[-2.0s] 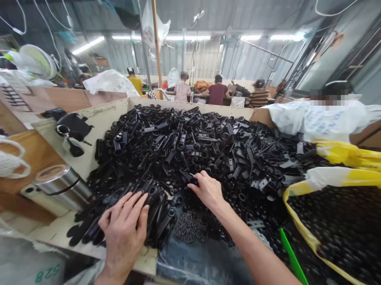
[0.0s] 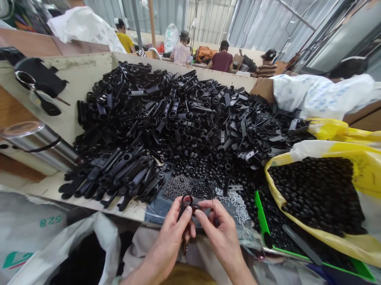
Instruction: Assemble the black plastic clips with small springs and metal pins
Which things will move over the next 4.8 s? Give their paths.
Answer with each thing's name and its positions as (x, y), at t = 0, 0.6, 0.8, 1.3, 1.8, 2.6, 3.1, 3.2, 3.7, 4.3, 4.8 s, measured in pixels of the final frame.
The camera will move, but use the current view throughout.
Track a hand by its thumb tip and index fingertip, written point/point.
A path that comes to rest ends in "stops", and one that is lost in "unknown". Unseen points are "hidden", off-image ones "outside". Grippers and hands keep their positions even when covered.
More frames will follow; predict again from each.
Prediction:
black plastic clip with ring end: (185, 211) (193, 225) (192, 225) (195, 224) (197, 238) (182, 227) (183, 232) (183, 230) (187, 197) (171, 205) (183, 213)
small metal-tipped pick tool: (214, 217) (219, 227) (219, 228) (220, 236) (224, 238) (203, 223) (203, 227) (203, 226) (201, 201) (191, 196) (204, 219)
left hand: (194, 204)/(193, 201) (200, 229)/(204, 219) (201, 232)/(201, 217) (198, 227)/(201, 222) (198, 240)/(208, 231) (189, 228)/(179, 217) (190, 233)/(187, 224) (187, 230)/(183, 220) (182, 200)/(185, 200) (174, 203)/(174, 207) (193, 213)/(188, 225)
right hand: (199, 211)/(198, 208) (203, 218)/(198, 216) (204, 219)/(198, 218) (204, 224)/(199, 223) (203, 235)/(200, 223) (188, 219)/(181, 211) (189, 229)/(180, 218) (191, 228)/(182, 215) (199, 200)/(195, 203) (191, 196)/(187, 200) (199, 214)/(196, 221)

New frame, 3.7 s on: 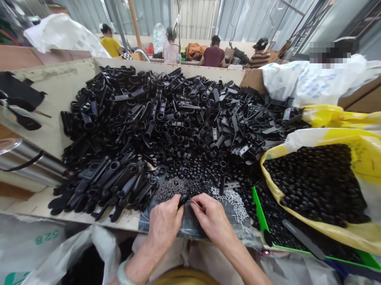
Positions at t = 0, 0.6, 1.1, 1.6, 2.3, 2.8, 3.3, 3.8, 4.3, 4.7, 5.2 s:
black plastic clip with ring end: (182, 201) (164, 211) (177, 219) (176, 214) (162, 206) (126, 216) (107, 235) (162, 220) (164, 219) (167, 222) (178, 226)
small metal-tipped pick tool: (196, 203) (185, 199) (199, 224) (206, 197) (213, 205) (213, 211) (213, 218) (213, 228) (201, 214) (200, 223) (211, 234)
left hand: (177, 204)/(181, 204) (167, 209)/(169, 213) (186, 218)/(182, 231) (190, 213)/(185, 225) (178, 204)/(174, 211) (143, 213)/(140, 220) (131, 228)/(127, 235) (178, 217)/(176, 225) (179, 212)/(177, 225) (185, 219)/(183, 227) (191, 219)/(186, 239)
right hand: (194, 203)/(189, 207) (185, 200)/(182, 204) (193, 219)/(190, 227) (205, 200)/(199, 200) (213, 206)/(205, 203) (165, 270)/(161, 279) unknown

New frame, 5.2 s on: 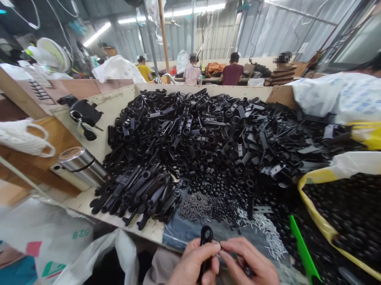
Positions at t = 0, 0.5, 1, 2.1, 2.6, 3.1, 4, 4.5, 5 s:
black plastic clip with ring end: (205, 245) (213, 247) (214, 240) (210, 238) (210, 238) (208, 240) (196, 228) (203, 220) (211, 226)
flat black plastic clip lever: (251, 208) (251, 208) (251, 208) (251, 208) (251, 208) (251, 208) (251, 208) (254, 209) (215, 242)
small metal-tipped pick tool: (244, 264) (252, 255) (240, 254) (232, 249) (219, 246) (216, 250) hidden hidden hidden
left hand: (221, 241)/(214, 263) (226, 254)/(226, 244) (216, 247)/(215, 233) (217, 240)/(217, 232) (214, 242)/(213, 231) (216, 242)/(214, 237) (209, 234)/(203, 224) (213, 213)/(209, 207) (211, 223)/(214, 211)
right hand: (224, 256)/(221, 250) (231, 243)/(228, 245) (224, 243)/(221, 247) (234, 257)/(220, 239) (229, 256)/(217, 259) (230, 259)/(222, 266) (249, 246)/(252, 248) (256, 212)/(258, 229) (222, 239)/(220, 253)

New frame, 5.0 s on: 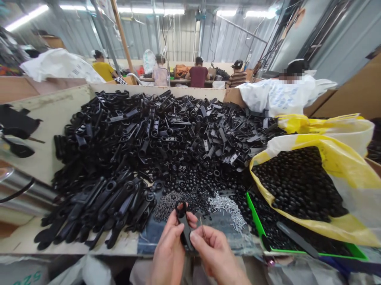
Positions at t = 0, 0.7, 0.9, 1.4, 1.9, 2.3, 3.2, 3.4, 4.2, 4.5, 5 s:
black plastic clip with ring end: (183, 222) (182, 222) (185, 225) (184, 225) (140, 207) (108, 197) hidden hidden hidden hidden hidden
black plastic clip with ring end: hidden hidden hidden hidden hidden hidden (191, 209) (209, 224) (184, 233) (184, 236) (192, 242)
flat black plastic clip lever: (188, 236) (184, 231) (185, 235) (177, 234) (138, 214) hidden hidden hidden hidden hidden hidden
small metal-tipped pick tool: hidden hidden hidden hidden (156, 177) (173, 184) (216, 201) (217, 198) (221, 187) (210, 193) (197, 185)
left hand: (182, 219)/(185, 207) (187, 223)/(188, 218) (192, 226)/(196, 225) (185, 228)/(188, 231) (140, 216)/(128, 203) (102, 198)/(105, 190) (187, 210)/(200, 214) (193, 221)/(201, 215) (193, 217)/(194, 217) (191, 219)/(192, 220) (205, 239)/(203, 239)
right hand: (192, 231)/(194, 244) (190, 232)/(190, 245) (196, 225)/(196, 219) (184, 221)/(187, 226) (135, 193)/(143, 199) (156, 133)/(153, 131) (201, 200)/(207, 201) (209, 222)/(214, 232) (220, 193)/(222, 192) (211, 198)/(209, 196) (196, 187)/(195, 191)

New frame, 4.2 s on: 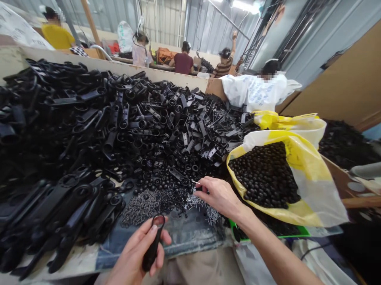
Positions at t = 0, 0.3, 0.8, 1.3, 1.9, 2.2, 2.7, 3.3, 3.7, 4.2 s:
black plastic clip with ring end: (153, 242) (152, 246) (163, 249) (148, 224) (155, 236) (160, 239) (160, 245) (163, 250) (165, 262) (146, 262)
small metal-tipped pick tool: (198, 184) (187, 191) (173, 183) (164, 174) (183, 228) (186, 238) (186, 241) (185, 246) (184, 249) (171, 243)
left hand: (164, 223)/(167, 220) (161, 226)/(165, 224) (176, 245)/(176, 242) (159, 216)/(161, 215) (169, 233)/(164, 228) (175, 248)/(168, 228) (170, 250)/(174, 230) (167, 253)/(172, 240) (157, 269)/(170, 246) (154, 264)/(155, 244)
right hand: (197, 190)/(198, 190) (188, 196)/(185, 194) (171, 186)/(170, 190) (160, 182)/(161, 185) (167, 229)/(165, 229) (170, 239)/(167, 246) (173, 230)/(167, 235) (177, 244)/(166, 246) (168, 251)/(167, 237) (152, 245)/(146, 244)

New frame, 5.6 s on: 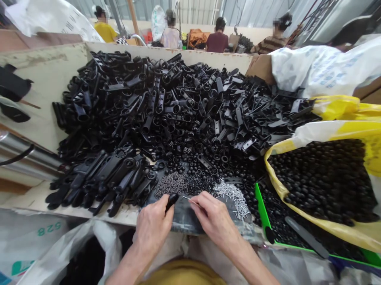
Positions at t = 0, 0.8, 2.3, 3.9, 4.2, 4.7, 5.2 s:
black plastic clip with ring end: (171, 203) (174, 216) (171, 212) (182, 214) (182, 217) (178, 212) (178, 212)
small metal-tipped pick tool: (190, 199) (214, 221) (205, 211) (202, 224) (197, 227) (186, 217) (187, 222)
left hand: (168, 204)/(170, 206) (188, 219)/(185, 226) (187, 208)/(185, 215) unknown
right hand: (194, 202)/(189, 207) (197, 216)/(196, 218) (188, 209)/(187, 214) (190, 216)/(186, 224) (190, 224)/(184, 221) (196, 224)/(186, 230) (191, 223)/(182, 228)

